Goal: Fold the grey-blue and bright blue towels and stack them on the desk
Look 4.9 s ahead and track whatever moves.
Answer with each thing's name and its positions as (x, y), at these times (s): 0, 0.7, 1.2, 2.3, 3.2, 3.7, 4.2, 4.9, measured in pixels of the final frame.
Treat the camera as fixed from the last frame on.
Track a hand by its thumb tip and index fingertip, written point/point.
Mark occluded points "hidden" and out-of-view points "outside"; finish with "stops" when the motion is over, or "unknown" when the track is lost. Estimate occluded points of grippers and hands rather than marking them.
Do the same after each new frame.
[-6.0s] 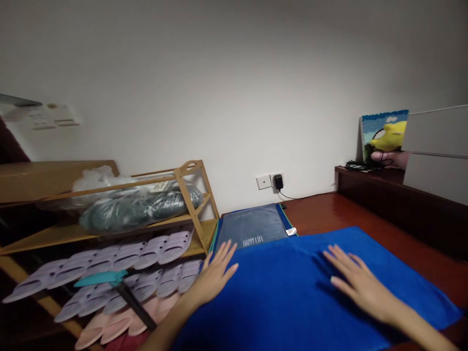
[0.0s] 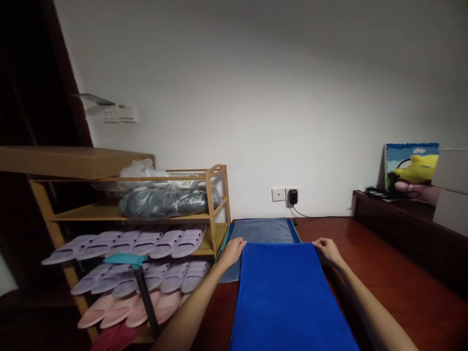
bright blue towel: (287, 295) (283, 298) (285, 310) stops
left hand: (245, 242)/(243, 250) (263, 251)/(266, 243) (273, 258)/(270, 247) (270, 350)/(273, 305) outside outside outside/(257, 333) (256, 324)/(257, 288)
right hand: (313, 242)/(315, 247) (289, 249)/(289, 241) (283, 260)/(285, 247) (312, 345)/(305, 301) outside/(326, 350) outside outside (324, 332)/(316, 292)

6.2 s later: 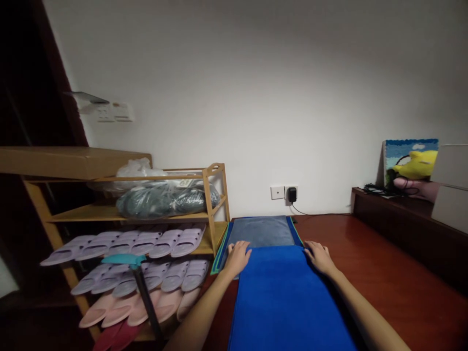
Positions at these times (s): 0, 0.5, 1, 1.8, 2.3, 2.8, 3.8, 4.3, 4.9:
bright blue towel: (284, 297) (285, 293) (293, 317) outside hidden outside (198, 259) (237, 237) (242, 231)
left hand: (252, 247)/(252, 242) (250, 254)/(247, 249) (247, 239)/(245, 238) (231, 229)/(231, 229) (224, 225)/(224, 222) (220, 228)/(220, 228) (217, 207)/(217, 209) (226, 198)/(226, 199) (229, 199)/(229, 196)
right hand: (306, 247)/(304, 241) (307, 250)/(305, 245) (311, 241)/(312, 240) (316, 231)/(317, 230) (314, 227)/(314, 226) (308, 229)/(307, 229) (301, 206)/(303, 206) (292, 195)/(296, 196) (290, 193)/(293, 193)

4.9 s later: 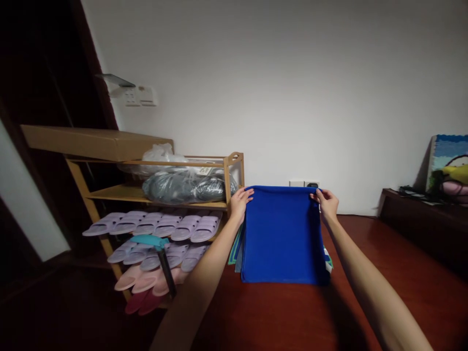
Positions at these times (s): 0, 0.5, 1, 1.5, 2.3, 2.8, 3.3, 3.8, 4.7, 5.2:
bright blue towel: (283, 236) (282, 240) (282, 244) (283, 248) (298, 298) (304, 316) (299, 308) (301, 307) (302, 315) (302, 315)
towel stack with grey-blue towel: (238, 252) (238, 252) (240, 240) (238, 244) (236, 290) (233, 315) (233, 308) (235, 307) (233, 326) (233, 326)
left hand: (250, 191)/(249, 188) (262, 206)/(257, 197) (272, 227)/(268, 219) (273, 233)/(267, 225) (281, 266)/(271, 248) (275, 251)/(274, 252) (265, 244)/(265, 244) (257, 237)/(259, 237) (275, 253)/(269, 242) (285, 245)/(279, 236)
right hand: (317, 190)/(318, 191) (299, 214)/(301, 199) (292, 228)/(295, 221) (295, 234)/(300, 224) (310, 266)/(313, 247) (322, 246)/(321, 246) (320, 246)/(320, 245) (321, 242)/(318, 239) (313, 255)/(313, 243) (295, 247)/(297, 238)

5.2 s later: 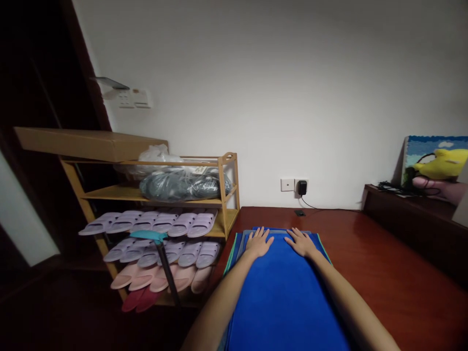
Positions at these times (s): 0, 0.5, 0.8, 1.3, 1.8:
left hand: (275, 236)/(270, 229) (258, 234)/(255, 228) (267, 250)/(264, 234) (269, 293)/(271, 264) (266, 343)/(270, 295)
right hand: (284, 238)/(286, 230) (301, 237)/(304, 230) (291, 250)/(290, 234) (303, 298)/(296, 267) (324, 336)/(314, 293)

